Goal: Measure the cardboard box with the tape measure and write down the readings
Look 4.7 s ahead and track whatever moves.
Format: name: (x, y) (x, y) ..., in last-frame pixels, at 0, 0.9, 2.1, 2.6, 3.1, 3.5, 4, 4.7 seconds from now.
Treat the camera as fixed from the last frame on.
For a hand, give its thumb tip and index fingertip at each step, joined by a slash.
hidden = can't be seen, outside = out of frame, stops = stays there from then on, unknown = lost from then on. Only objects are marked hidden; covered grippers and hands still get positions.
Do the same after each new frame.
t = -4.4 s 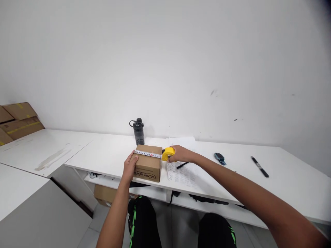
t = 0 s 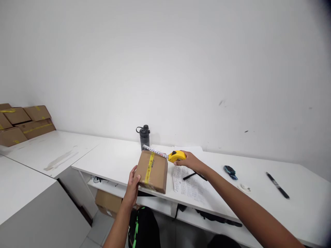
small cardboard box with yellow tape: (152, 172) (154, 170) (161, 171) (160, 169) (161, 172) (161, 175) (158, 159) (158, 159)
yellow tape measure: (177, 156) (173, 164) (176, 154) (179, 154) (165, 155) (159, 156) (207, 179) (182, 158)
slim black pen: (190, 176) (190, 176) (190, 176) (190, 176) (190, 176) (190, 176) (190, 176) (196, 166)
left hand: (139, 175)/(136, 166) (155, 173)/(141, 166) (149, 164)/(146, 157) (148, 163)/(146, 158) (149, 164)/(147, 158) (148, 162)/(145, 156) (198, 183)/(189, 172) (180, 155)/(175, 155)
right hand: (175, 163)/(173, 157) (174, 171)/(170, 163) (180, 162)/(176, 155) (180, 163)/(181, 154) (158, 155)/(164, 153) (156, 154)/(161, 154) (216, 171)/(203, 173) (205, 168)/(201, 164)

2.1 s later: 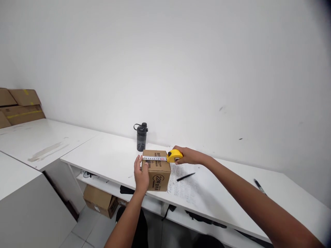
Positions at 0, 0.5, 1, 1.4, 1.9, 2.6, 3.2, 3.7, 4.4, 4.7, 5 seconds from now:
small cardboard box with yellow tape: (156, 170) (155, 169) (156, 171) (155, 174) (154, 158) stops
yellow tape measure: (174, 155) (177, 155) (162, 155) (157, 155) (202, 182) (177, 159) (179, 159) stops
slim black pen: (186, 176) (186, 176) (186, 176) (186, 176) (186, 176) (190, 168) (220, 189) (215, 186) stops
left hand: (145, 163)/(143, 156) (144, 162)/(142, 156) (145, 163)/(143, 157) (144, 160)/(142, 155) (195, 186)/(186, 174) (176, 156)/(171, 155) (178, 155)/(174, 152) stops
right hand: (177, 164)/(174, 156) (177, 165)/(178, 155) (156, 154)/(162, 153) (154, 153)/(159, 154) (212, 175)/(199, 176) (199, 171)/(196, 166) (208, 176)/(203, 181) (203, 179)/(210, 189) stops

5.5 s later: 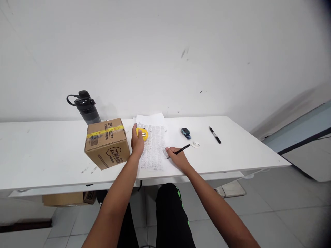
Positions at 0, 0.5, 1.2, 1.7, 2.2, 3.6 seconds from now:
yellow tape measure: (142, 134) (142, 134) (140, 134) (140, 133) (143, 133) (87, 220)
slim black pen: (179, 151) (178, 149) (177, 150) (179, 149) (181, 151) (155, 147)
left hand: (140, 130)/(135, 125) (139, 130)/(134, 124) (138, 130)/(133, 127) (139, 130)/(131, 129) (144, 132)/(139, 126) (82, 223)/(83, 199)
right hand: (167, 148)/(174, 156) (167, 148)/(174, 155) (166, 147)/(175, 154) (167, 145)/(172, 154) (171, 143)/(168, 145) (159, 148)/(160, 142)

